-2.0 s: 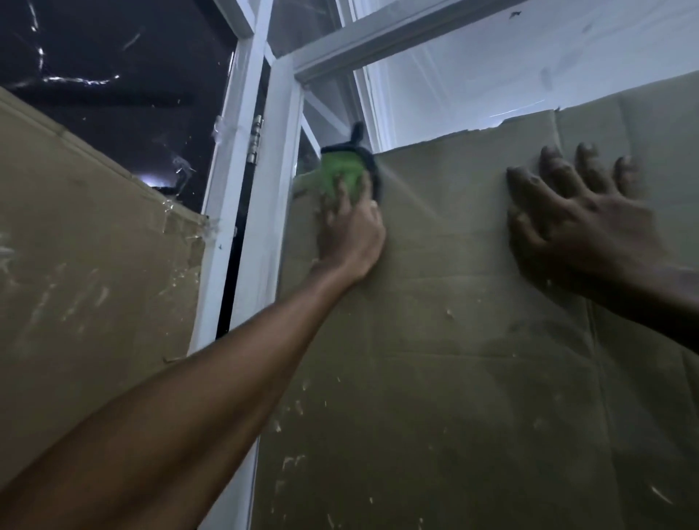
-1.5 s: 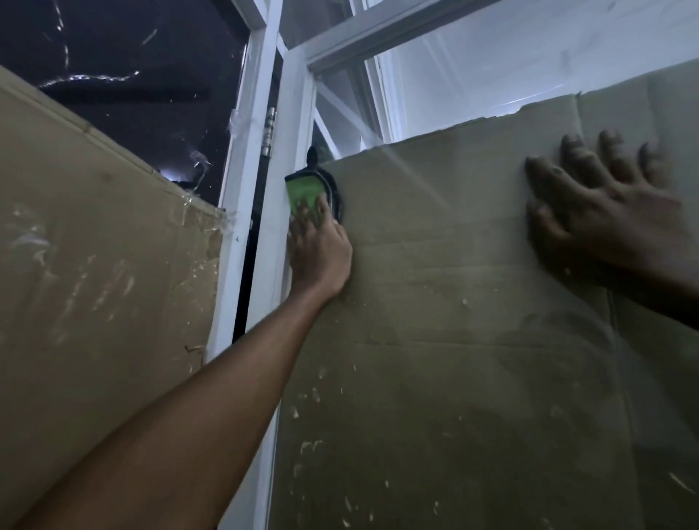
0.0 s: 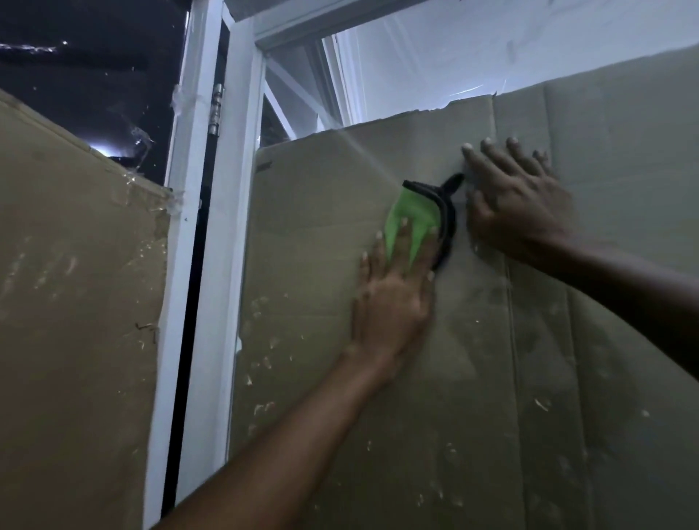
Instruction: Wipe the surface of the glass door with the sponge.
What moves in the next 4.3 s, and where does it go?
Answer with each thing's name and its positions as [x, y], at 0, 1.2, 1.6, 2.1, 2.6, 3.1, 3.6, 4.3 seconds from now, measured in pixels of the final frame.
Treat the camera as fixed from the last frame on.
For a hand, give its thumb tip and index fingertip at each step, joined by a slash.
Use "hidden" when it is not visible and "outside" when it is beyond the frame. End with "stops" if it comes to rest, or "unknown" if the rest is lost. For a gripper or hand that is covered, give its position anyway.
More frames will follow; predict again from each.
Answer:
green sponge cloth with black trim: [419, 226] [536, 221] outside outside outside [617, 298] [447, 341] [383, 321]
left hand: [428, 277]/[430, 232] [430, 262]/[428, 229] [465, 267]/[457, 227] [565, 279]/[550, 232] [566, 308]/[550, 259] [531, 339]/[515, 283] [403, 360]/[397, 306] [388, 377]/[381, 319]
right hand: [469, 191]/[468, 145] [519, 289]/[510, 224] outside outside outside [602, 365]/[590, 300] [460, 392]/[432, 345] [386, 369]/[386, 314]

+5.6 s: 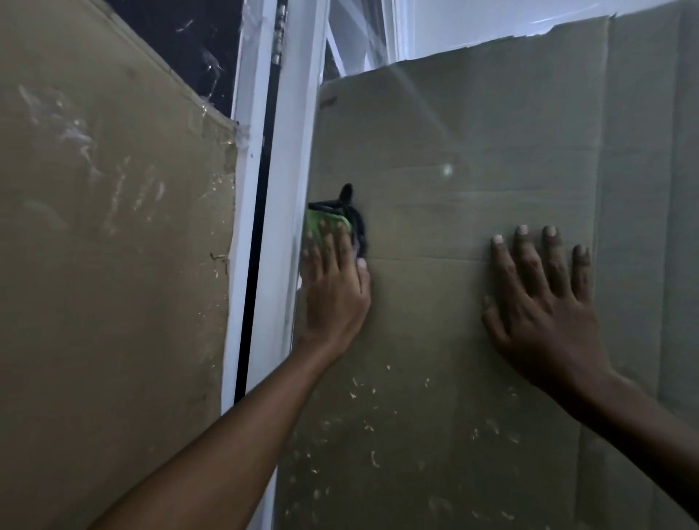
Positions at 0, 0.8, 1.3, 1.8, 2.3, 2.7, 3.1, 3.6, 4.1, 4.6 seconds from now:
green sponge cloth with black trim: [334, 234] [311, 281] [354, 279] [389, 293] [492, 282] outside outside outside outside outside
left hand: [360, 260]/[336, 227] [330, 301]/[304, 276] [374, 297]/[347, 269] [337, 291]/[335, 272] [426, 321]/[430, 286] [505, 341]/[517, 297] [578, 354]/[594, 308] [666, 368]/[681, 312] [668, 365]/[685, 301] [626, 345]/[647, 296]
right hand: [494, 300]/[510, 239] [496, 303]/[507, 243] [495, 305]/[506, 245] [366, 334]/[366, 286] [456, 326]/[462, 278] [691, 390]/outside outside outside outside outside/[681, 333]

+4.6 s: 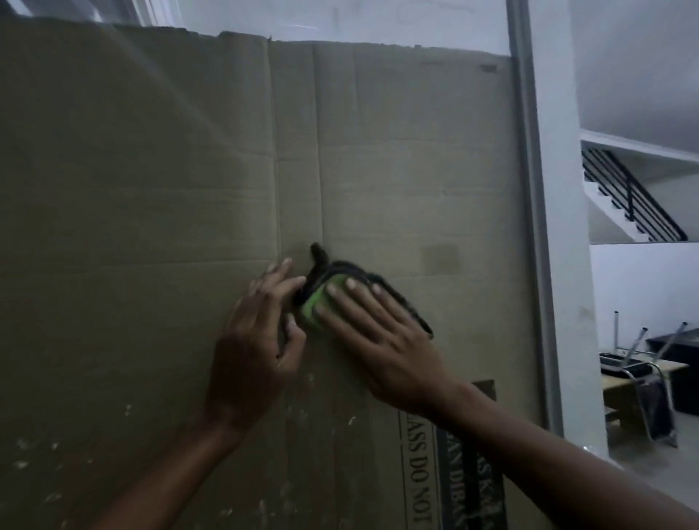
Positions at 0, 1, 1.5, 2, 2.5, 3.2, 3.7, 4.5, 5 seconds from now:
green sponge cloth with black trim: [343, 299] [526, 342] [433, 354] [340, 410] [263, 431] [240, 342] [169, 465] [119, 428] outside
left hand: [289, 321]/[299, 277] [318, 327]/[315, 285] [311, 326]/[314, 284] [240, 381]/[255, 334] [202, 437]/[220, 381] [122, 474]/[137, 413] [193, 482]/[166, 428] [168, 445]/[135, 400] [10, 466]/outside
right hand: [352, 340]/[328, 302] [501, 372]/[541, 339] [408, 396]/[428, 346] [351, 447]/[337, 401] [295, 452]/[253, 426] [252, 390]/[227, 339] [234, 433]/[206, 387] [209, 423]/[189, 386] [178, 436]/[160, 407]

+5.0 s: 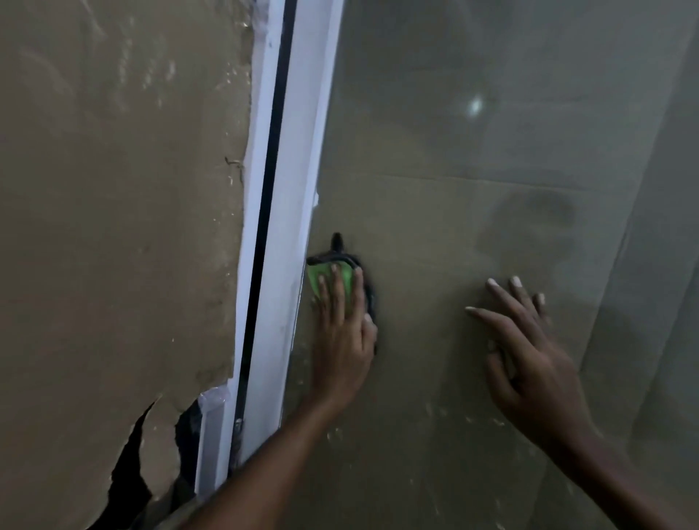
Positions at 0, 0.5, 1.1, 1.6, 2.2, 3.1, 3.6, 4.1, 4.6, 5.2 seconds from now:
green sponge cloth with black trim: [340, 288] [325, 291] [372, 312] [326, 387] [451, 352] [520, 371] [534, 393] [539, 363] outside outside
left hand: [360, 311]/[349, 270] [358, 308]/[333, 270] [384, 357]/[386, 309] [354, 417]/[334, 375] [464, 408]/[464, 352] [440, 381]/[463, 356] [515, 443]/[501, 378] [457, 413]/[474, 366] [471, 392]/[467, 341] [541, 423]/[540, 360]
right hand: [494, 343]/[472, 312] [492, 350]/[470, 325] [504, 367]/[477, 341] [499, 374]/[469, 349] [496, 372]/[487, 334] [508, 390]/[566, 356] [559, 437]/[565, 391] [489, 372]/[545, 342] outside outside

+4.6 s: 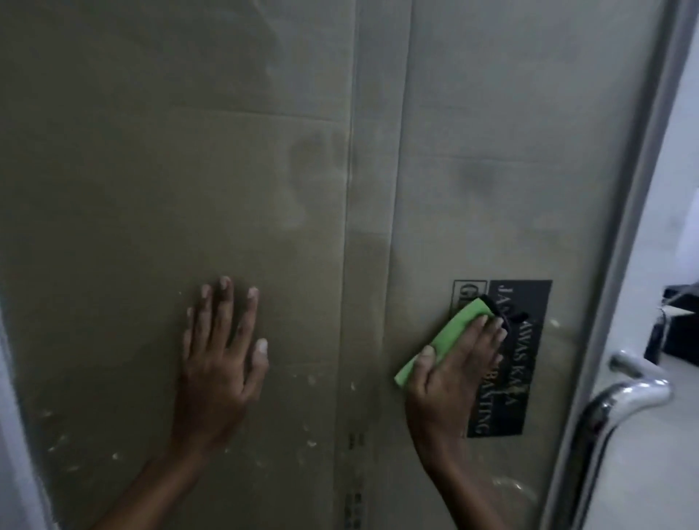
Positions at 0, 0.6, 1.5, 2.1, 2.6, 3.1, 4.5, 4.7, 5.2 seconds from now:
green sponge cloth with black trim: [457, 341] [512, 363] [540, 355] [354, 353] [178, 289] [199, 265] [169, 433] [268, 404] [356, 437]
left hand: [257, 342]/[244, 293] [316, 346]/[307, 291] [336, 326]/[332, 279] [258, 385]/[258, 328] [101, 414]/[75, 362] [43, 436]/[21, 384] [67, 509]/[63, 452] [111, 477]/[119, 418] [194, 476]/[209, 415]
right hand: [432, 347]/[486, 319] [478, 362]/[532, 344] [517, 368]/[557, 337] [356, 398]/[335, 355] [190, 337]/[150, 286] [194, 307]/[181, 256] [202, 460]/[158, 429] [254, 443]/[258, 399] [332, 460]/[361, 423]

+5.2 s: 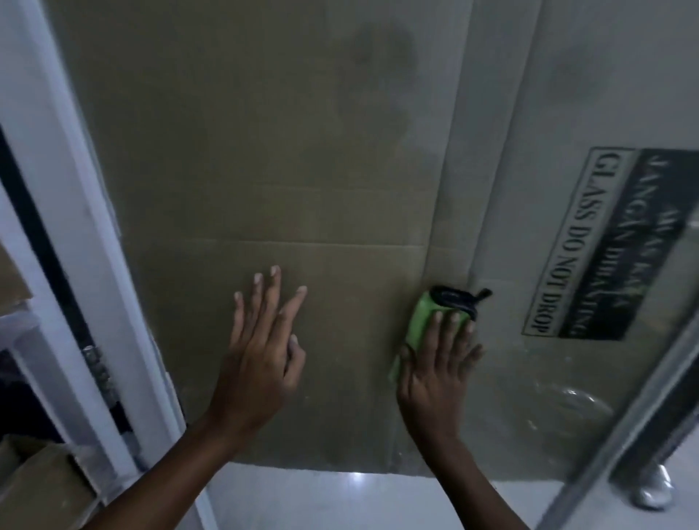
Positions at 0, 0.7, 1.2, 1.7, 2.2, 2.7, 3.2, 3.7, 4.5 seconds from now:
green sponge cloth with black trim: [439, 325] [565, 361] [610, 386] [622, 380] [613, 339] outside [691, 288] [654, 262] [576, 210]
left hand: [287, 339]/[298, 287] [397, 345]/[418, 294] [461, 348]/[476, 296] [455, 346]/[469, 291] [455, 348]/[468, 293] [448, 347]/[465, 295] [452, 350]/[465, 295] [454, 356]/[476, 296] [410, 344]/[411, 288]
right hand: [412, 344]/[446, 311] [519, 352]/[584, 348] [592, 378]/[651, 385] [595, 378]/[653, 379] [570, 353]/[625, 330] [663, 195]/outside [652, 270]/outside [609, 292]/[651, 246] [525, 252]/[543, 202]

